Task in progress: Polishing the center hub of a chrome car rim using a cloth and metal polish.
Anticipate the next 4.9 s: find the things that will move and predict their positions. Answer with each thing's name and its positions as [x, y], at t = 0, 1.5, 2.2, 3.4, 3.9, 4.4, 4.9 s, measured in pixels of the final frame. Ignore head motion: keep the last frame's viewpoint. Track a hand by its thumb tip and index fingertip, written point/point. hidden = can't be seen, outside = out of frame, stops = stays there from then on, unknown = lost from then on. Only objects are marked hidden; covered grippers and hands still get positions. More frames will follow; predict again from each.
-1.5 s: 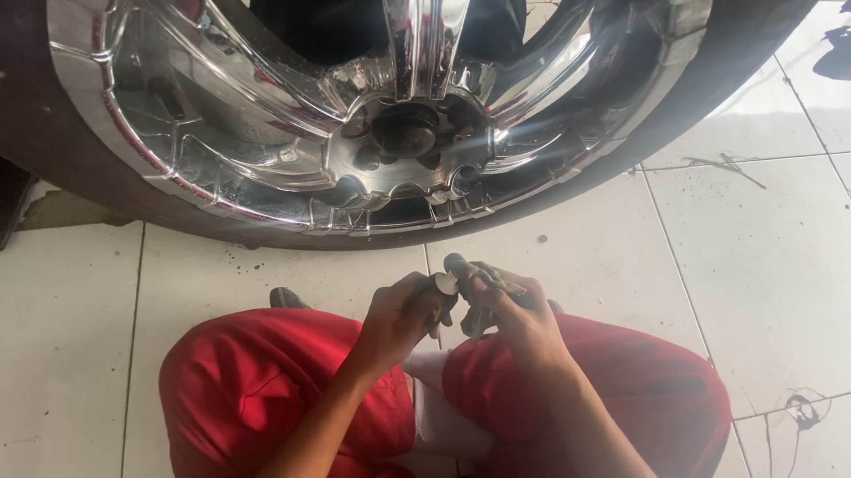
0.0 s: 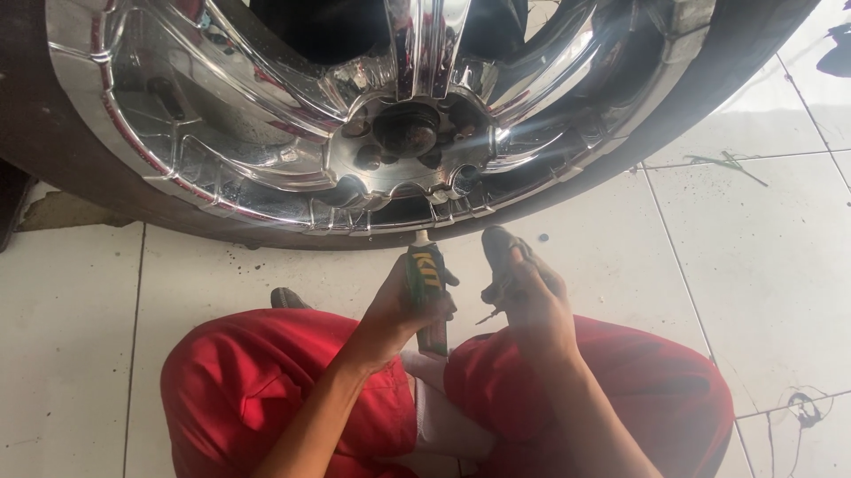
metal polish tube: [427, 289] [442, 312] [445, 316] [413, 293] stops
dirty polishing cloth: [505, 263] [486, 291] [491, 292] [504, 196] [519, 187] [538, 181] [531, 176]
left hand: [445, 300]/[442, 257] [443, 299]/[450, 319] [445, 307]/[443, 332] [403, 273]/[428, 292] stops
right hand: [522, 252]/[498, 258] [474, 307]/[469, 294] [494, 301]/[473, 295] [524, 189]/[515, 185] [545, 169]/[533, 169] [559, 170]/[546, 169] [546, 160]/[535, 164]

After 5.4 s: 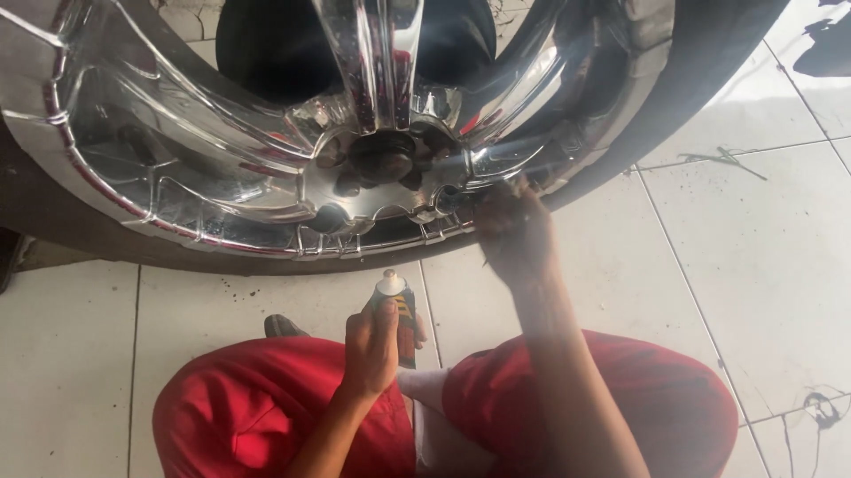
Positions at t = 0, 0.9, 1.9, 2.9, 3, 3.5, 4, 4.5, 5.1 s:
dirty polishing cloth: [500, 199] [463, 202] [531, 187] [466, 204] [500, 194] [493, 202] [529, 189] [507, 195] [492, 203]
left hand: [388, 298]/[415, 316] [390, 294]/[415, 304] [386, 297]/[415, 304] [394, 295]/[421, 300] [395, 298]/[420, 307] [390, 294]/[417, 298] [401, 297]/[426, 318] [400, 297]/[421, 312] [399, 294]/[425, 309]
right hand: [521, 178]/[517, 195] [483, 191]/[470, 190] [531, 196]/[525, 183] [493, 192]/[480, 189] [511, 190]/[501, 193] [513, 187]/[502, 196] [542, 183]/[541, 183] [518, 180]/[511, 180] [516, 192]/[510, 194]

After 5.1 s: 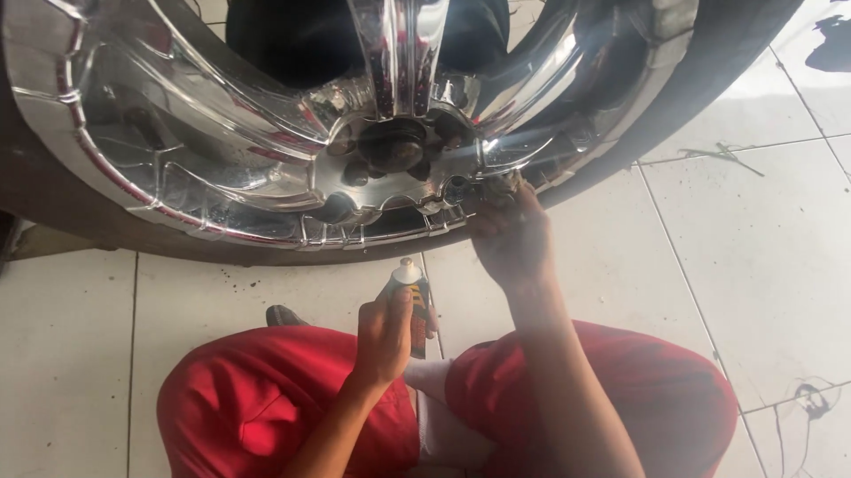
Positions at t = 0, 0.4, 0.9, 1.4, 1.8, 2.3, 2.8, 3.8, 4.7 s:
dirty polishing cloth: [493, 194] [496, 186] [496, 188] [486, 200] [475, 205] [441, 206] [455, 206] [458, 208] [430, 233]
left hand: [402, 288]/[428, 302] [400, 290]/[426, 305] [398, 292]/[423, 300] [392, 291]/[419, 301] [396, 291]/[421, 306] [405, 296]/[428, 310] [411, 297]/[433, 305] [401, 290]/[425, 302] [408, 282]/[427, 279]
right hand: [518, 182]/[512, 184] [518, 172]/[500, 167] [509, 178]/[488, 174] [460, 217]/[464, 199] [477, 222]/[493, 190] [437, 230]/[433, 196] [442, 225]/[435, 202] [451, 215]/[443, 201] [426, 268]/[414, 255]

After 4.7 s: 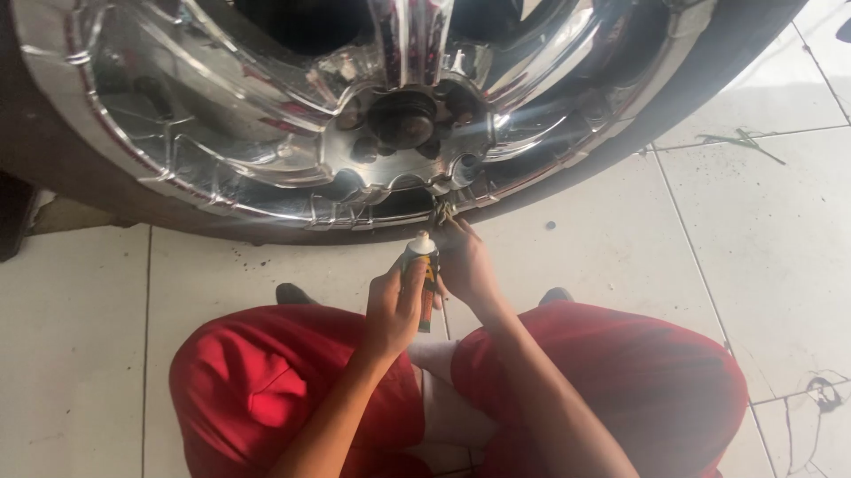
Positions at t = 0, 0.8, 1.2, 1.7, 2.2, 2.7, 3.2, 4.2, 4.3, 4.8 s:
dirty polishing cloth: [444, 215] [473, 304] [480, 179] [478, 182] [469, 186] [461, 185] [470, 186] [471, 194] [467, 186] [473, 187]
left hand: [423, 261]/[441, 259] [438, 274]/[445, 264] [431, 270]/[442, 267] [432, 261]/[446, 263] [429, 263]/[440, 264] [428, 264]/[442, 266] [431, 265]/[445, 264] stops
right hand: [438, 251]/[427, 237] [479, 269]/[482, 264] [517, 173]/[504, 164] [477, 179]/[481, 167] [477, 179]/[474, 168] [460, 171]/[461, 177] [466, 179]/[470, 163] [471, 201]/[482, 164] [469, 207]/[478, 165] [476, 193]/[476, 167]

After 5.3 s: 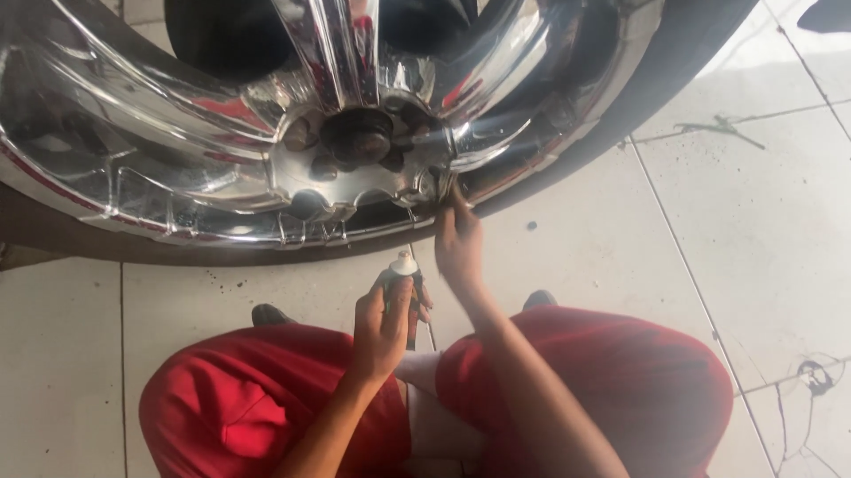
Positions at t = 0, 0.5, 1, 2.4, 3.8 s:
metal polish tube: [410, 299] [404, 299] [389, 294] [420, 312] [424, 323]
dirty polishing cloth: [445, 190] [446, 190] [469, 246] [457, 320] [456, 330]
left hand: [405, 279]/[422, 275] [403, 282]/[417, 277] [387, 273]/[401, 264] [416, 306]/[419, 314] [425, 314]/[425, 321]
right hand: [450, 207]/[450, 177] [451, 202]/[439, 182] [485, 233]/[459, 244] [429, 319]/[441, 272] [434, 320]/[437, 281]

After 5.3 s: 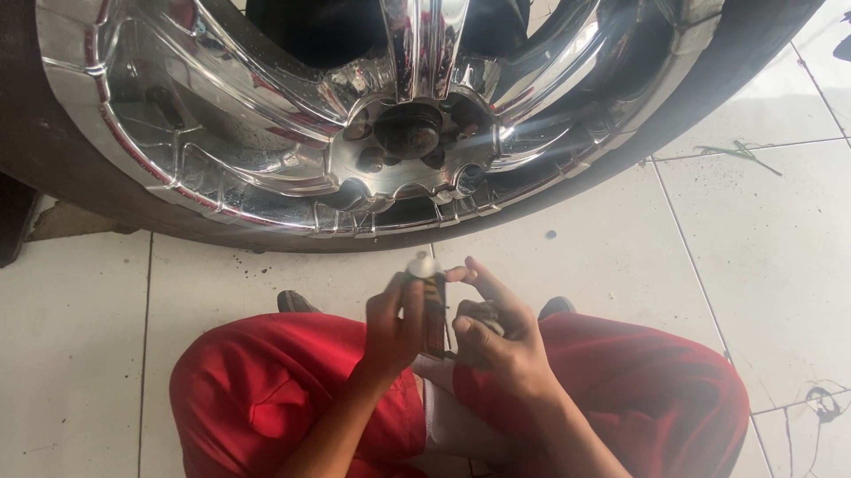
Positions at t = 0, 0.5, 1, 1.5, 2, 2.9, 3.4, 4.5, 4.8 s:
metal polish tube: [428, 303] [395, 298] [400, 295] [404, 295] [404, 295] [403, 294] [402, 296] [386, 292] [388, 295]
dirty polishing cloth: [479, 319] [441, 254] [437, 259] [434, 265] [430, 270] [424, 253] [418, 261] [407, 263] [421, 253]
left hand: [415, 285]/[429, 290] [375, 276]/[392, 271] [378, 274]/[396, 278] [383, 273]/[400, 272] [382, 273]/[399, 270] [384, 273]/[399, 265] [383, 276]/[398, 265] [362, 275]/[377, 266] [364, 276]/[377, 263]
right hand: [460, 322]/[466, 259] [431, 252]/[485, 197] [442, 248]/[463, 189] [441, 249]/[461, 190] [425, 251]/[462, 208] [428, 225]/[437, 189] [415, 244]/[454, 195] [416, 240]/[416, 221] [427, 221]/[445, 184]

